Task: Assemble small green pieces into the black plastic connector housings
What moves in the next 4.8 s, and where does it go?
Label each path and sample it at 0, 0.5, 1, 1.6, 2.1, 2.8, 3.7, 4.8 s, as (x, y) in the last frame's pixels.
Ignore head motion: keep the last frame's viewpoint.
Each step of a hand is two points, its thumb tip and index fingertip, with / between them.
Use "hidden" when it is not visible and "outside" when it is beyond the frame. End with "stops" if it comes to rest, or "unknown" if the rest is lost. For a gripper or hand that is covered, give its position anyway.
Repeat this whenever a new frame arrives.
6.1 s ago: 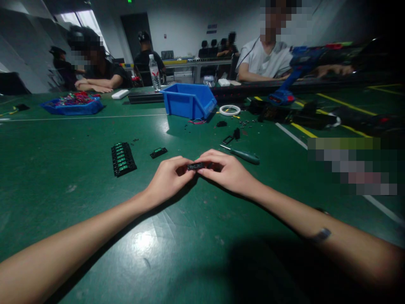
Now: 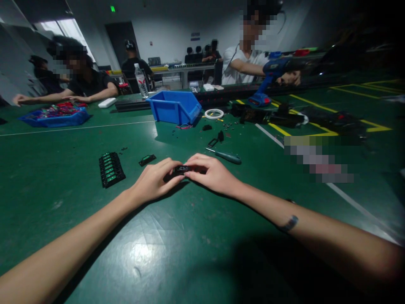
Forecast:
left hand: (181, 178)/(181, 167) (179, 174)/(180, 169) (178, 175)/(178, 168) (181, 178)/(180, 172) (183, 181)/(178, 176) (183, 181)/(182, 174) (179, 175)/(178, 168) (179, 175)/(178, 169)

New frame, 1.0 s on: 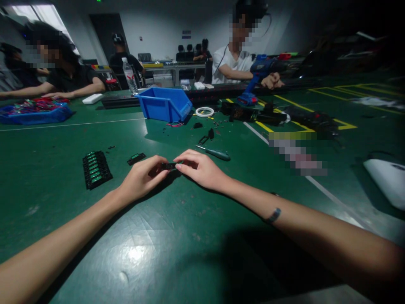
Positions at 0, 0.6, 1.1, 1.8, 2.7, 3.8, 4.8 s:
left hand: (168, 173)/(168, 166) (171, 176)/(171, 169) (173, 178)/(168, 174) (173, 178)/(173, 172) (169, 172)/(168, 166) stops
right hand: (177, 167)/(172, 164) (177, 169)/(173, 171) (177, 169)/(173, 172) (177, 176)/(171, 172) (177, 171)/(172, 168) stops

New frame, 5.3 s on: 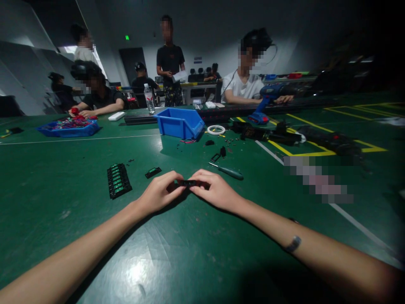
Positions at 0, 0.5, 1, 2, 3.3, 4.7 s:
black plastic connector housing: (185, 183) (184, 184) (188, 184) (187, 185) (187, 183) (188, 193)
left hand: (185, 189)/(184, 185) (185, 189)/(184, 185) (185, 189)/(183, 187) (187, 191)/(184, 189) (185, 190)/(188, 180) (188, 197)/(186, 192)

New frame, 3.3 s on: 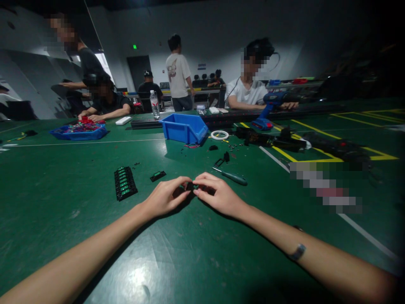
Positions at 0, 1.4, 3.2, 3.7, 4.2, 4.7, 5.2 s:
black plastic connector housing: (190, 187) (191, 197) (192, 197) (192, 197) (192, 197) (193, 197) (185, 189)
left hand: (189, 194)/(192, 184) (191, 201)/(190, 196) unknown
right hand: (195, 192)/(189, 187) (196, 188)/(192, 188) (198, 188)/(192, 181) (197, 190)/(192, 185) (197, 189)/(192, 187) (200, 184)/(193, 179) (202, 182)/(193, 176)

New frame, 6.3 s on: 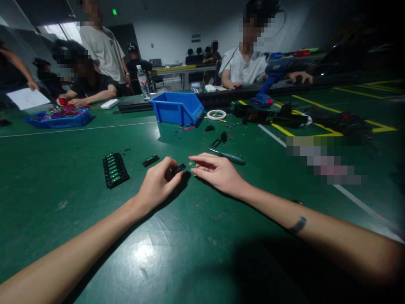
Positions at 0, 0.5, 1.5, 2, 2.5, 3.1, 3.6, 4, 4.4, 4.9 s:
black plastic connector housing: (178, 170) (180, 166) (183, 164) (182, 164) (182, 167) (183, 167) (184, 167) (187, 171) stops
left hand: (182, 174)/(178, 171) (184, 170)/(179, 169) (180, 164)/(181, 162) (181, 165)/(184, 159) (184, 173)/(188, 160) (187, 174)/(185, 161) (188, 175)/(186, 161) (190, 179)/(189, 164) stops
right hand: (193, 171)/(187, 161) (194, 165)/(189, 156) (195, 165)/(191, 159) (194, 167)/(192, 160) (193, 168)/(192, 162) (194, 169)/(195, 160) (192, 170)/(192, 162) (191, 175)/(188, 168) stops

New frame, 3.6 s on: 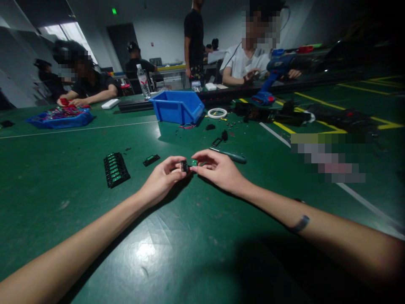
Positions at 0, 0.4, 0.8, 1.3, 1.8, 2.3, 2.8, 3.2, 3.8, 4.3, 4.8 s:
small green piece: (194, 163) (191, 169) (190, 170) (190, 170) (190, 169) (188, 167) (187, 167) (185, 167) (187, 171) stops
right hand: (193, 169)/(192, 161) (191, 174)/(188, 167) (191, 176)/(187, 168) (191, 175)/(187, 168) (191, 177)/(186, 166) (192, 176)/(190, 169) (192, 177)/(189, 172) (191, 177)/(187, 173) (190, 182)/(181, 166) (190, 183)/(183, 171) (190, 185)/(183, 172)

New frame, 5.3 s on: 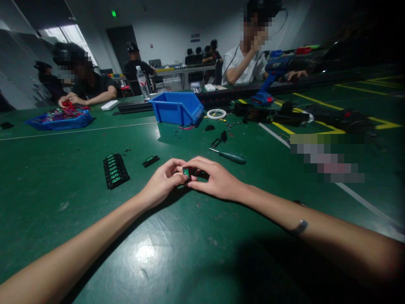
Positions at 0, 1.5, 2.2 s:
right hand: (190, 184)/(181, 170) (192, 181)/(185, 171) (191, 183)/(192, 178)

